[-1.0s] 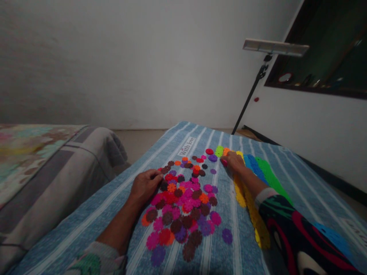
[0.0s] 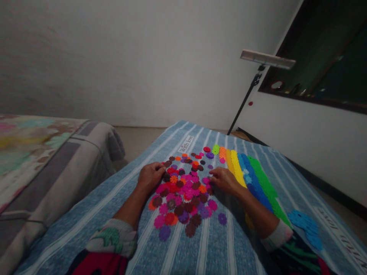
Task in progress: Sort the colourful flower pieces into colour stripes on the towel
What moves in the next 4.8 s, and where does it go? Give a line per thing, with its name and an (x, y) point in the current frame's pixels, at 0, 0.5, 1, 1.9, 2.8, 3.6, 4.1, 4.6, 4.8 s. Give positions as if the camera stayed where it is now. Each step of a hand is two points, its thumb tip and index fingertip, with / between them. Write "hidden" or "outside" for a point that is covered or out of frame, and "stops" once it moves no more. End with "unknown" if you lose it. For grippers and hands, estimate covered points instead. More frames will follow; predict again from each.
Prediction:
right hand: (210, 178)/(208, 175) (210, 185)/(209, 184) (205, 180)/(208, 181) (195, 182)/(196, 181) (195, 181)/(195, 179) (220, 163)/(224, 160) (220, 163)/(221, 160) stops

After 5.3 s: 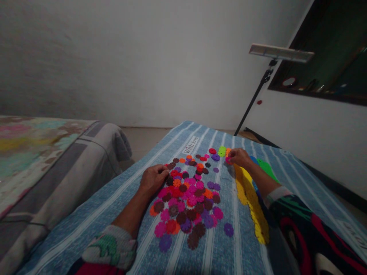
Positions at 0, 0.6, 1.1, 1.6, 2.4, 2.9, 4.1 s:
pink flower piece: (228, 160) (212, 169) (210, 173) (215, 170) (215, 176) stops
right hand: (225, 159)/(227, 157) (210, 164)/(211, 165) (212, 175)/(209, 175) (215, 173)/(214, 171) (215, 177)/(218, 177) (219, 171)/(219, 173) (213, 197)/(210, 193)

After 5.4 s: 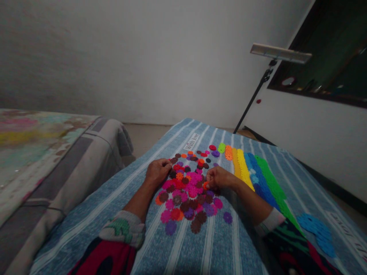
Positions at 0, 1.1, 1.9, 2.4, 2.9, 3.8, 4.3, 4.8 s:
orange flower piece: (206, 185) (229, 156) stops
orange flower piece: (201, 162) (201, 162) (201, 162) (201, 162) (200, 162) (198, 154) hidden hidden
right hand: (206, 189)/(211, 184) (228, 156)/(230, 156) (231, 154)/(233, 152) (211, 160)/(211, 161) (198, 163)/(200, 161) (195, 152)/(197, 151) (186, 152)/(189, 150) (184, 149)/(187, 146)

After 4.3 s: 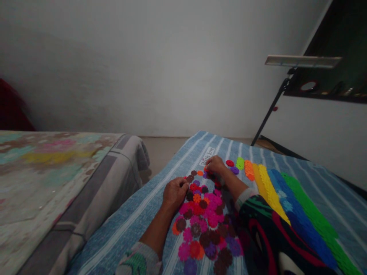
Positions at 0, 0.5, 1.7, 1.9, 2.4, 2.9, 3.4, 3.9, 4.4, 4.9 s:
orange flower piece: (206, 169) hidden (253, 175) hidden hidden hidden hidden hidden hidden hidden
orange flower piece: (200, 173) (200, 173) (200, 173) (200, 173) (200, 173) (199, 172) hidden hidden hidden (252, 175)
orange flower piece: (197, 198) (197, 198) (197, 198) (197, 198) (197, 198) (197, 198) (197, 198) (196, 198) (197, 195) (250, 176)
right hand: (204, 167)/(206, 165) (201, 163)/(204, 160) (248, 168)/(250, 165) (248, 169)/(250, 166) (210, 172)/(211, 174) (197, 173)/(200, 172) (201, 192)/(201, 194) (202, 197)/(195, 199) (201, 193)/(198, 194) (245, 173)/(247, 170)

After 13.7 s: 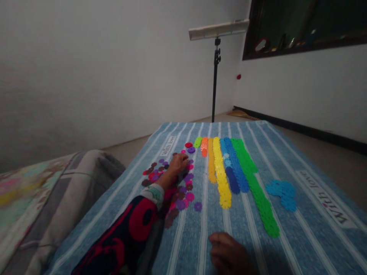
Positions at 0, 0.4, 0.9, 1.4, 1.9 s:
left hand: (187, 161)/(189, 161) (161, 173)/(163, 174) (154, 198)/(154, 201) (151, 221)/(157, 215) (154, 220)/(154, 219)

